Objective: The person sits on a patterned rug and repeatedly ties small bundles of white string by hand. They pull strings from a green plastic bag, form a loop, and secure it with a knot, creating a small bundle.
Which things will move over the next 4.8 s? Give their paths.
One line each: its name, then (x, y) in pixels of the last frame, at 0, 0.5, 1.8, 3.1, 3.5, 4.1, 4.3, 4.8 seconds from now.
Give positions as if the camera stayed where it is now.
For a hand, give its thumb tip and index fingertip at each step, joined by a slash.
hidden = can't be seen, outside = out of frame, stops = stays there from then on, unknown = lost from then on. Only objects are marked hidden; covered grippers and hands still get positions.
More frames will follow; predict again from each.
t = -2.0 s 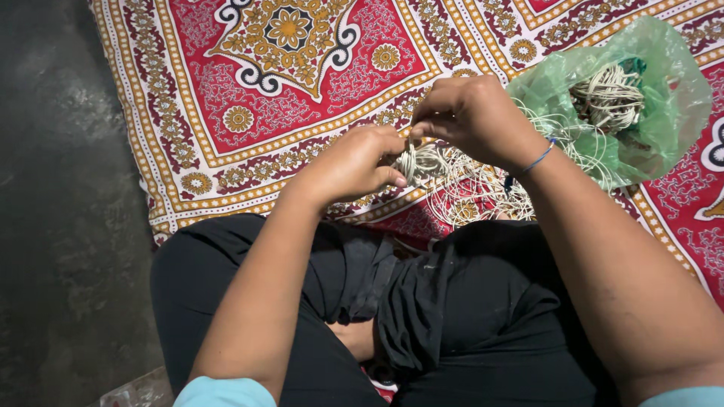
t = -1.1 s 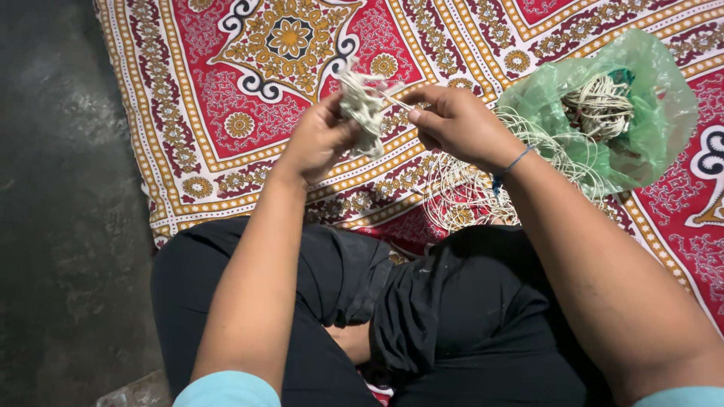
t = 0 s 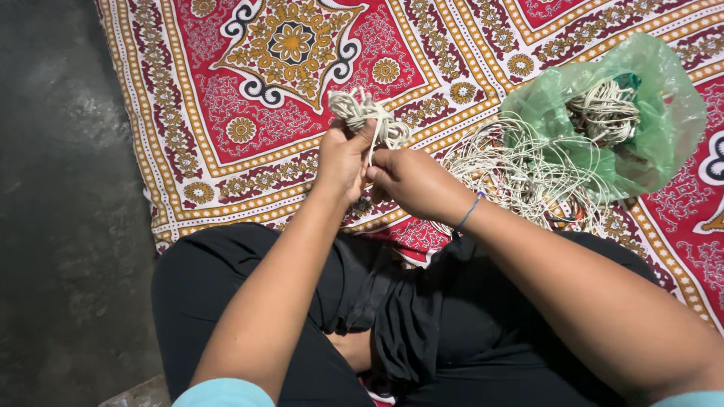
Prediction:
small bundle of white string: (368, 118) (362, 127) (411, 146) (370, 121) (370, 115) (358, 113) (350, 111) (365, 116)
left hand: (371, 120)/(370, 114) (348, 105)/(369, 118) (396, 159)/(405, 133) (365, 127)/(377, 114) (372, 125)/(365, 109) (358, 119)/(356, 112) (343, 111)/(350, 109) (355, 113)/(367, 114)
right hand: (369, 174)/(372, 181) (380, 179)/(386, 183) (428, 108)/(435, 106) (407, 134)/(410, 154) (392, 144)/(405, 165) (370, 169)/(370, 168) (367, 173)/(375, 182) (394, 164)/(397, 161)

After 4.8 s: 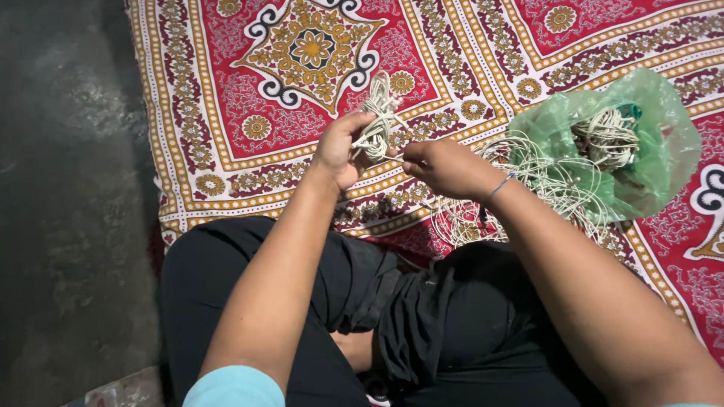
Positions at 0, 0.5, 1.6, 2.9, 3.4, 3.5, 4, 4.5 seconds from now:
small bundle of white string: (378, 119) (383, 137) (415, 159) (372, 122) (344, 112) (343, 111) (332, 104) (369, 132)
left hand: (368, 115)/(379, 117) (380, 147)/(376, 115) (396, 169)/(425, 140) (368, 128)/(367, 123) (340, 119)/(354, 116) (336, 118)/(351, 111) (321, 99)/(340, 97) (359, 129)/(382, 112)
right hand: (404, 168)/(406, 165) (431, 162)/(435, 156) (435, 126)/(437, 126) (378, 173)/(373, 186) (364, 187)/(360, 183) (365, 183)/(376, 196) (370, 185)/(368, 209) (436, 152)/(436, 148)

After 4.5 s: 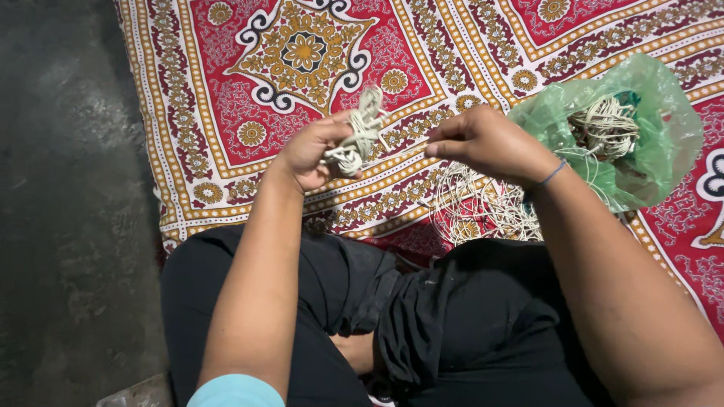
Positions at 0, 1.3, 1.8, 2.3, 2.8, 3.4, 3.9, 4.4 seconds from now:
small bundle of white string: (361, 133) (405, 161) (388, 139) (379, 129) (354, 124) (361, 126) (375, 133) (361, 129)
left hand: (351, 131)/(373, 112) (390, 174)/(405, 144) (375, 142)/(396, 126) (366, 128)/(378, 124) (351, 121)/(342, 115) (347, 108)/(366, 120) (373, 120)/(380, 123) (351, 109)/(382, 122)
right hand: (427, 150)/(428, 146) (417, 128)/(421, 133) (424, 136)/(425, 149) (401, 155)/(396, 168) (379, 178)/(378, 193) (391, 176)/(396, 192) (411, 157)/(424, 159) (418, 151)/(425, 154)

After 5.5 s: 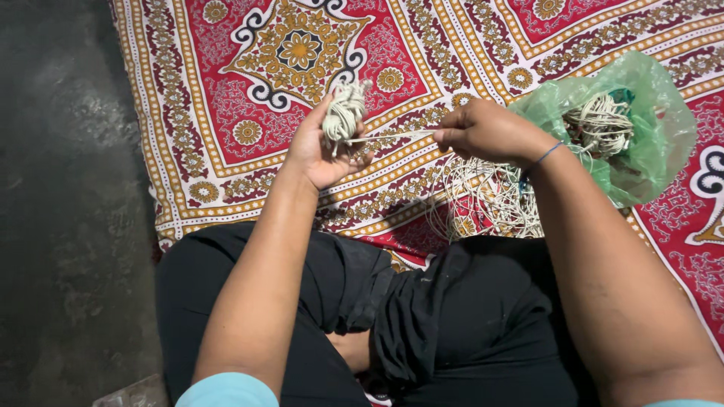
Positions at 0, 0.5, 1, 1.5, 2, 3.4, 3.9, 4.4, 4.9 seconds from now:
small bundle of white string: (344, 113) (329, 100) (328, 87) (325, 92) (340, 96) (375, 142) (368, 128) (395, 159) (411, 192)
left hand: (326, 96)/(355, 109) (311, 88)/(348, 90) (304, 83)/(337, 89) (318, 94)/(328, 97) (310, 87)/(339, 92) (377, 129)/(388, 134) (358, 106)/(376, 124) (402, 157)/(396, 140) (404, 208)/(417, 166)
right hand: (433, 137)/(448, 153) (399, 188)/(413, 198) (397, 215)/(405, 212) (383, 219)/(402, 228) (381, 205)/(407, 211) (437, 138)/(447, 144) (443, 173)/(444, 164) (449, 156)/(447, 147) (431, 158)/(427, 145)

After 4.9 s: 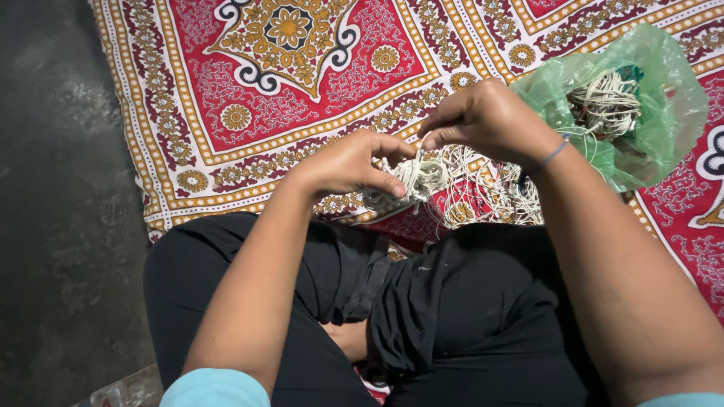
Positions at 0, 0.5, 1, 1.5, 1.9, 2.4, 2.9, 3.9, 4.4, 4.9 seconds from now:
small bundle of white string: (407, 181) (370, 119) (357, 107) (359, 102) (361, 104) (358, 110) (338, 106) (389, 151) (392, 143) (358, 105)
left hand: (401, 198)/(414, 155) (365, 121)/(381, 98) (349, 101)/(357, 94) (365, 99)/(351, 79) (342, 95)/(351, 99) (334, 92)/(358, 103) (330, 82)/(343, 92) (391, 179)/(388, 135) (381, 164)/(396, 130) (347, 106)/(348, 87)
right hand: (427, 146)/(423, 133) (409, 137)/(409, 137) (389, 157)/(395, 172) (384, 159)/(392, 171) (360, 177)/(368, 189) (364, 170)/(374, 180) (409, 129)/(419, 154) (427, 145)/(426, 133) (412, 111)/(425, 120) (388, 123)/(401, 149)

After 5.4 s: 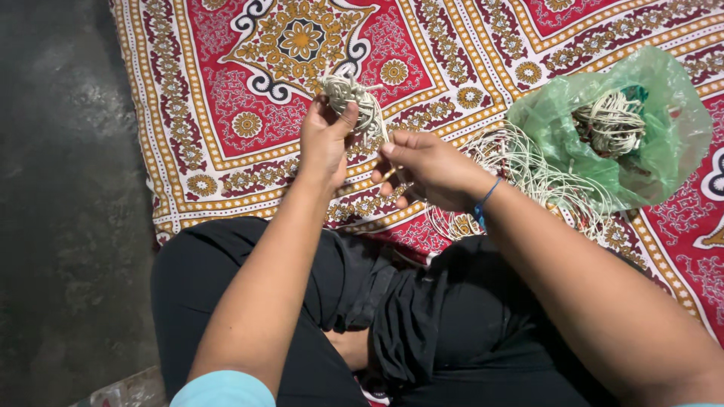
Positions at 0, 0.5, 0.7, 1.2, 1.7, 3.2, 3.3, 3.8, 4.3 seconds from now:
small bundle of white string: (352, 103) (366, 99) (365, 102) (358, 106) (352, 108) (380, 149) (379, 148) (386, 153) (400, 188)
left hand: (355, 100)/(345, 90) (344, 93)/(365, 97) (335, 92)/(371, 109) (331, 90)/(355, 98) (340, 97)/(369, 99) (383, 137)/(399, 113) (382, 136)/(396, 108) (393, 145)/(407, 116) (406, 200)/(404, 167)
right hand: (385, 145)/(380, 161) (367, 164)/(365, 189) (370, 163)/(368, 189) (365, 175)/(372, 194) (376, 177)/(392, 189) (441, 148)/(450, 138) (443, 147)/(450, 137) (447, 153)/(458, 144) (434, 173)/(440, 157)

